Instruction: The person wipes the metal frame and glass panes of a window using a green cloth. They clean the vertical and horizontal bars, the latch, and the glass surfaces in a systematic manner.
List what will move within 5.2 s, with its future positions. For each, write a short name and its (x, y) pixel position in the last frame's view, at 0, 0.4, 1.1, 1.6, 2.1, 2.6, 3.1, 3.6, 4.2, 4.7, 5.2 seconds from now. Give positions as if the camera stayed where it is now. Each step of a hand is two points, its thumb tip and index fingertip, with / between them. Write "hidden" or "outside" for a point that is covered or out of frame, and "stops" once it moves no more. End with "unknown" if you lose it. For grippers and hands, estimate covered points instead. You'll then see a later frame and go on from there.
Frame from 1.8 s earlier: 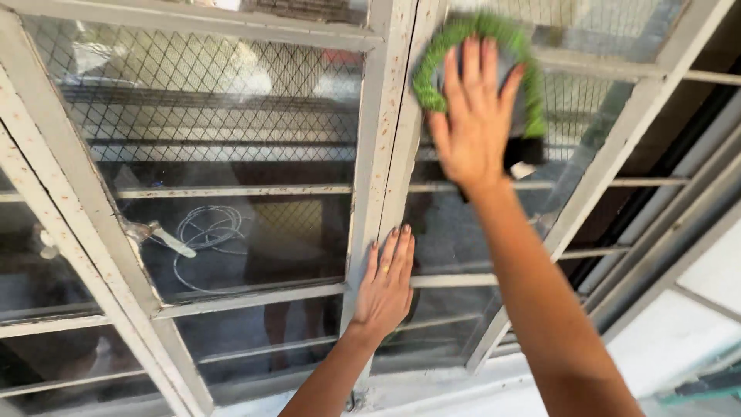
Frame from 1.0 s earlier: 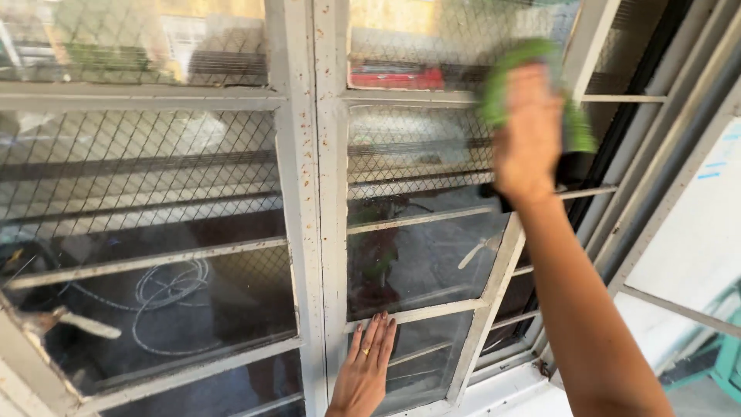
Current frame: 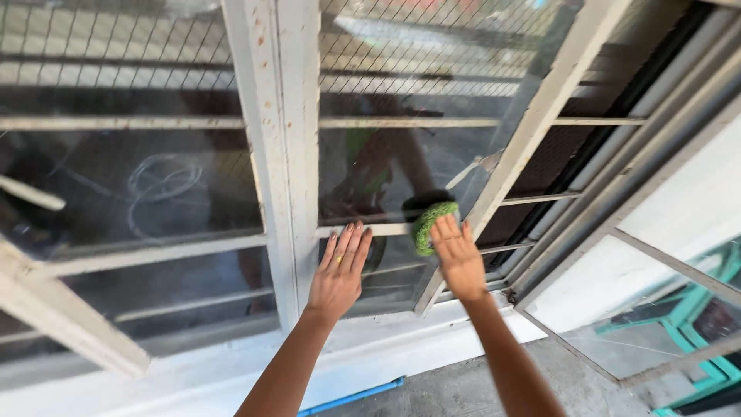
green and gray cleaning cloth: (437, 228) (476, 193) (459, 267) (424, 309) (363, 347) (373, 352) (332, 364) (325, 353) (386, 205) (351, 234) (358, 58)
left hand: (350, 261)/(364, 231) (354, 255)/(372, 227) (369, 254)/(390, 227) (385, 252)/(390, 238) (380, 250)/(382, 248) (387, 251)/(384, 253) (376, 251)/(380, 244) (332, 279)/(339, 271) (300, 272)/(315, 253) (327, 256)/(331, 232) (295, 220)/(279, 172)
right hand: (445, 249)/(433, 226) (491, 216)/(486, 183) (463, 271)/(473, 259) (421, 324)/(419, 309) (338, 349)/(331, 334) (351, 349)/(359, 337) (338, 340)/(340, 331) (322, 349)/(326, 335) (385, 196)/(405, 178) (338, 251)/(345, 228) (314, 53)/outside

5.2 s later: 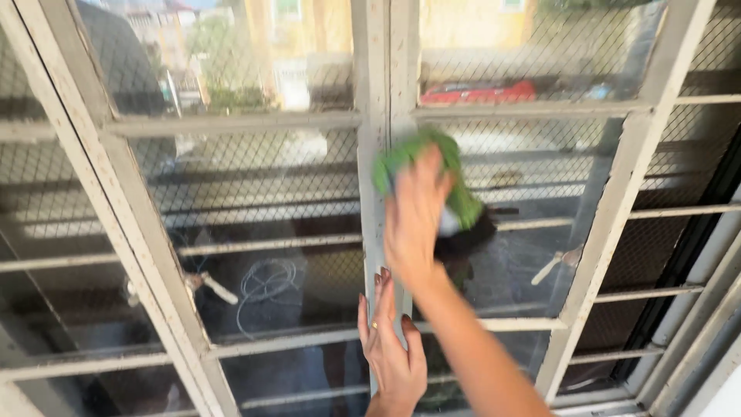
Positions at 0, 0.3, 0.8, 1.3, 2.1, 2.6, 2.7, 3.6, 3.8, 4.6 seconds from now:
green and gray cleaning cloth: (432, 191) (426, 140) (466, 154) (510, 136) (736, 160) (568, 183) (528, 176) (433, 195) (470, 119) (610, 145)
left hand: (404, 323)/(387, 285) (390, 308)/(378, 269) (398, 240)/(387, 197) (385, 240)/(376, 201) (441, 235)/(437, 194) (437, 236)/(431, 192) (431, 235)/(424, 191) (395, 234)/(380, 194) (397, 234)/(380, 189) (423, 198)/(398, 128)
right hand: (400, 193)/(413, 155) (402, 141)/(391, 102) (451, 133)/(438, 108) (458, 128)/(443, 108) (668, 126)/(675, 105) (552, 164)/(574, 127) (502, 170)/(516, 128) (442, 193)/(423, 158) (475, 87)/(492, 38) (595, 138)/(597, 97)

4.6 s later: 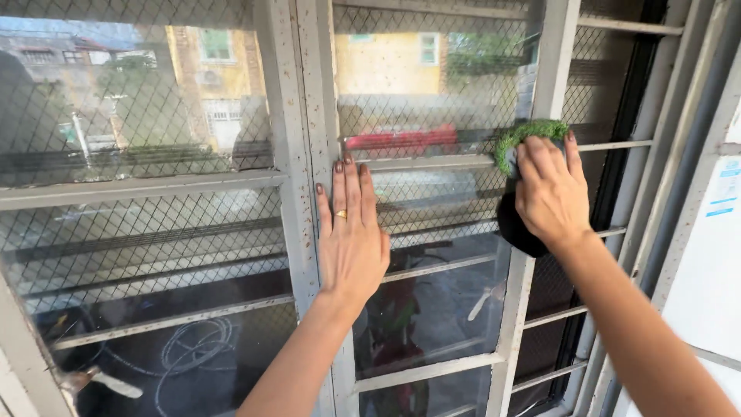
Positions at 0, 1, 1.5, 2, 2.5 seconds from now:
green and gray cleaning cloth: (530, 180) (525, 203) (477, 195) (443, 334) (434, 359)
left hand: (386, 231)/(362, 168) (396, 268)/(376, 224) (385, 280)/(355, 238) (410, 325)/(391, 282) (405, 397)/(392, 350)
right hand: (519, 175)/(516, 144) (524, 198)/(539, 175) (435, 210)/(442, 179) (423, 361)/(412, 332) (435, 373)/(418, 351)

